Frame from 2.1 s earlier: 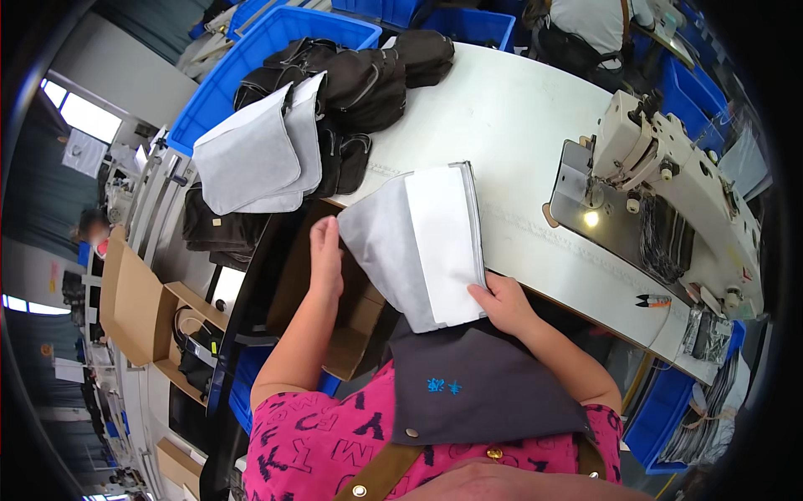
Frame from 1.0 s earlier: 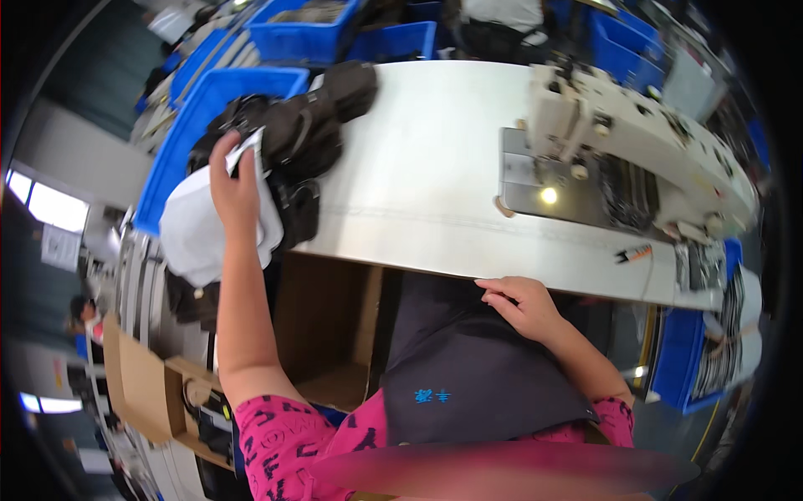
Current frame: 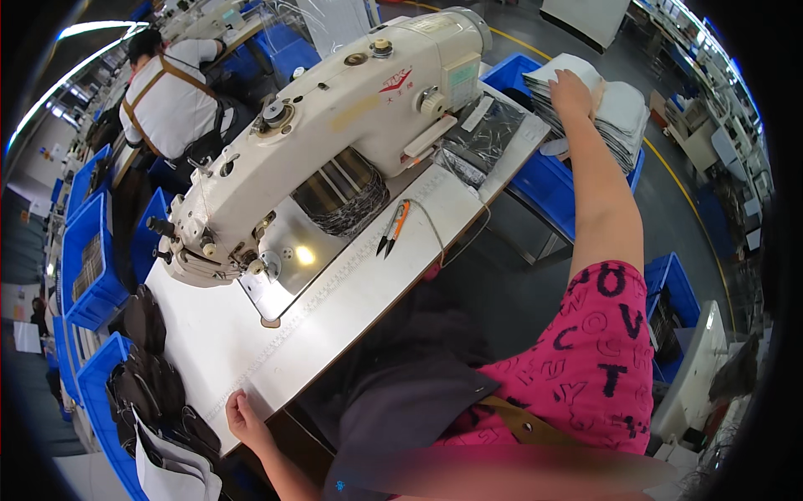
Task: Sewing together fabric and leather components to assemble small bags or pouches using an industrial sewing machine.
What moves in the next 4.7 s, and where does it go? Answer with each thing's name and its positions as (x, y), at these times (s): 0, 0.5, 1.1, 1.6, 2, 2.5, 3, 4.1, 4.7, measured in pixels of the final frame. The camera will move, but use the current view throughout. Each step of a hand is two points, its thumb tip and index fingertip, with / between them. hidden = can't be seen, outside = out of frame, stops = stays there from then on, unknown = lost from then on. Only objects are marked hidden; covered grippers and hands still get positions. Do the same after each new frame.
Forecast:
stack of dark brown leather panels: (571, 73) (570, 76) (574, 78) (523, 120) (436, 195) (259, 356) (206, 360) stops
left hand: (239, 397)/(240, 391) (235, 405)/(239, 401) (239, 402)/(240, 400) (240, 392)/(241, 388) (278, 378)/(273, 368) (297, 423)/(290, 379) (235, 423)/(206, 419) outside outside
right hand: (550, 76)/(555, 68) (560, 79)/(565, 81) (542, 73)/(547, 77) unknown

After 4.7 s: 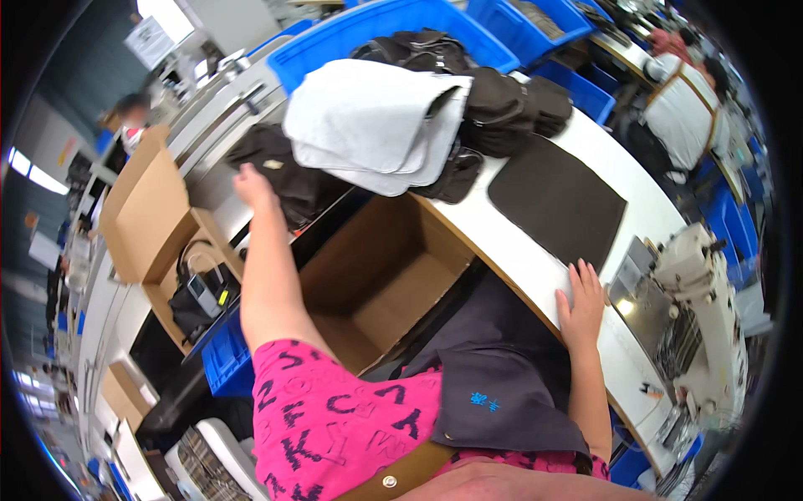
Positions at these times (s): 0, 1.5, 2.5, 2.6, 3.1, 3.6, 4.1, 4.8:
stack of dark brown leather panels: (557, 200) (546, 192) (527, 103) (507, 90) (515, 104) (511, 110) stops
dark zippered pouch with gold tag: (282, 172) (597, 285) (589, 285) stops
brown leather panel with white backing: hidden hidden hidden hidden hidden hidden (523, 106) (542, 33)
left hand: (245, 161)/(249, 171) (518, 186)/(505, 159) (509, 58)/(495, 49) (489, 43)/(476, 32) (509, 169)/(531, 149) (517, 163)/(528, 149) (519, 164)/(529, 147) (514, 8)/(509, 1)
right hand: (561, 293)/(574, 267) (580, 328)/(606, 308) (563, 335)/(576, 313) stops

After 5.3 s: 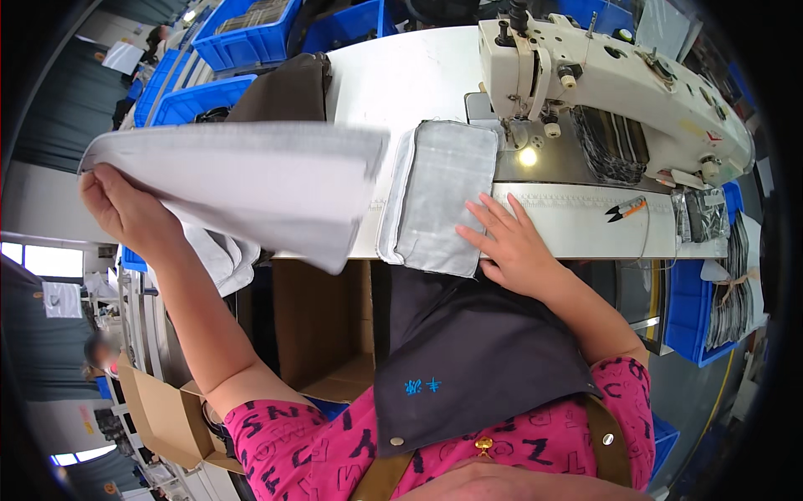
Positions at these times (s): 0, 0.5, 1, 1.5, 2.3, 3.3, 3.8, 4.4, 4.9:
dark zippered pouch with gold tag: (439, 197) (402, 181) (449, 230) (491, 157) (491, 160) hidden hidden hidden hidden
brown leather panel with white backing: (251, 182) (219, 240) (295, 220) (421, 220) (435, 217) (438, 222) (438, 223) (436, 223) (439, 215)
left hand: (96, 172)/(99, 164) (83, 252)/(88, 241) (141, 181)/(147, 169) (475, 144)/(466, 141) (466, 130)/(464, 137) (489, 163)/(482, 159) (487, 161)/(479, 160) (484, 163)/(478, 161) (493, 148)/(486, 144)
right hand: (487, 260)/(463, 229) (454, 155)/(449, 175) (474, 211)/(462, 182) (490, 209)/(491, 182) (506, 208)/(500, 168) (512, 210)/(501, 189) (510, 221)/(498, 177) (511, 222)/(498, 176) (518, 207)/(506, 164)

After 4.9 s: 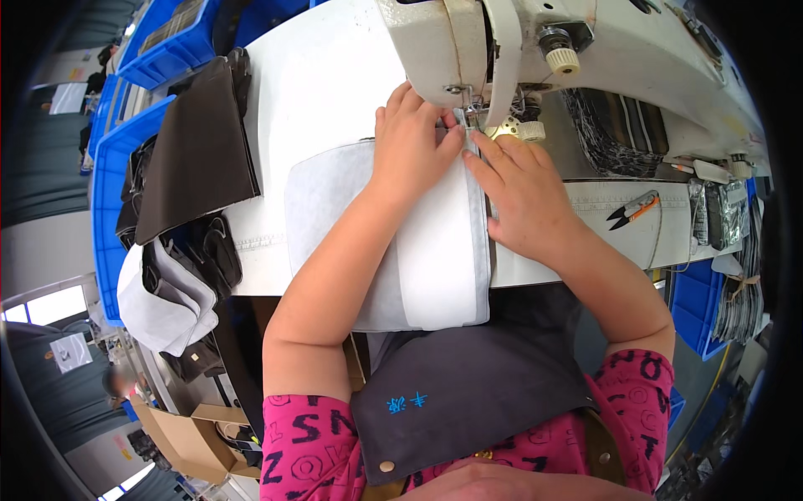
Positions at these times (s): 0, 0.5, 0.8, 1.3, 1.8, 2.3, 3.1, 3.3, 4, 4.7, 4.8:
dark zippered pouch with gold tag: hidden hidden hidden hidden hidden (440, 240) hidden hidden hidden (472, 240) (471, 235)
brown leather panel with white backing: (391, 233) (393, 224) (393, 224) (395, 223) (392, 218) (366, 209) (397, 218) (397, 216) (392, 206) (386, 161) (384, 155)
left hand: (453, 133)/(444, 129) (456, 120)/(448, 118) (456, 118)/(449, 116) (454, 116)/(449, 109) (461, 304)/(474, 223) (380, 268)/(403, 218) (433, 295)/(471, 261) (432, 295)/(473, 261) (442, 287)/(481, 250) (443, 232)/(480, 204) (441, 227)/(478, 200)
right hand: (492, 209)/(472, 158) (497, 195)/(475, 146) (496, 192)/(476, 145) (494, 194)/(478, 150) (496, 255)/(477, 216) (490, 187)/(473, 162) (489, 307)/(489, 299) (489, 309)/(492, 303) (496, 300)/(499, 295) (497, 258)/(492, 236) (498, 253)/(491, 230)

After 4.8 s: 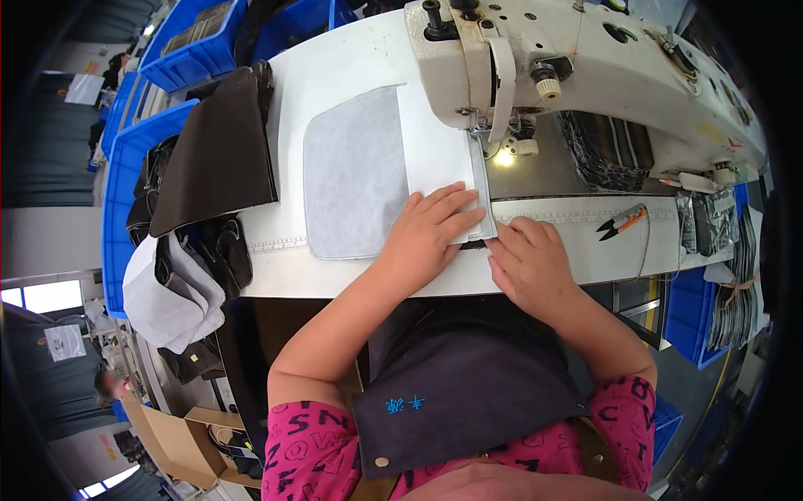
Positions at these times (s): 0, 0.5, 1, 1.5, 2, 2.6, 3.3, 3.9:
dark zippered pouch with gold tag: (473, 245) (469, 206) (466, 170) hidden hidden hidden hidden hidden
brown leather panel with white backing: (397, 170) (393, 140) (389, 115) (389, 121) (390, 119) (389, 109) stops
left hand: (446, 239)/(480, 214) (448, 203)/(475, 180) (449, 168)/(470, 149) (457, 179)/(471, 170) (456, 175)/(470, 168) (451, 161)/(469, 152) (446, 141)/(462, 136) (446, 144)/(464, 138)
right hand: (497, 263)/(491, 241) (497, 224)/(486, 203) (494, 187)/(481, 168) (506, 174)/(492, 164) (500, 186)/(481, 172) (501, 174)/(485, 158) stops

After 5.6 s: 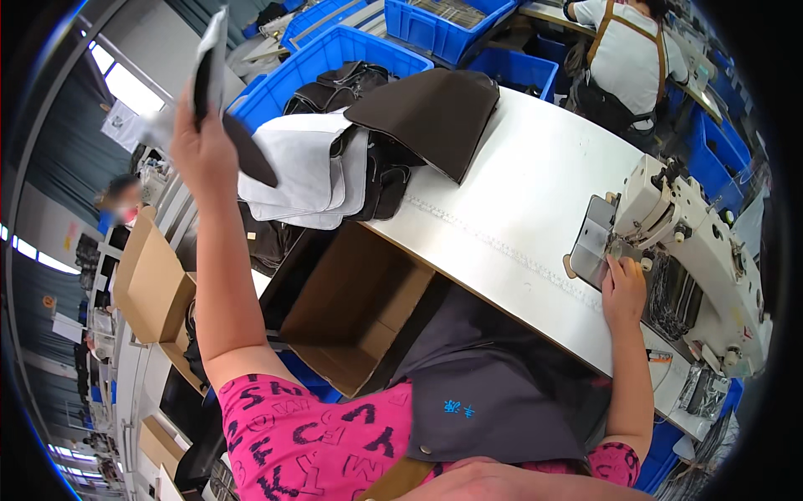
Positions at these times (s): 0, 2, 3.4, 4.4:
brown leather panel with white backing: (211, 88) (277, 147) stops
dark zippered pouch with gold tag: (267, 240) (435, 180) (536, 274) (536, 274)
left hand: (209, 106)/(200, 79) (401, 146)/(414, 139) (487, 195)/(487, 178) (346, 159)/(342, 148)
right hand: (612, 272)/(611, 257) (605, 283)/(604, 267) (560, 320)/(573, 292) (566, 318)/(576, 291)

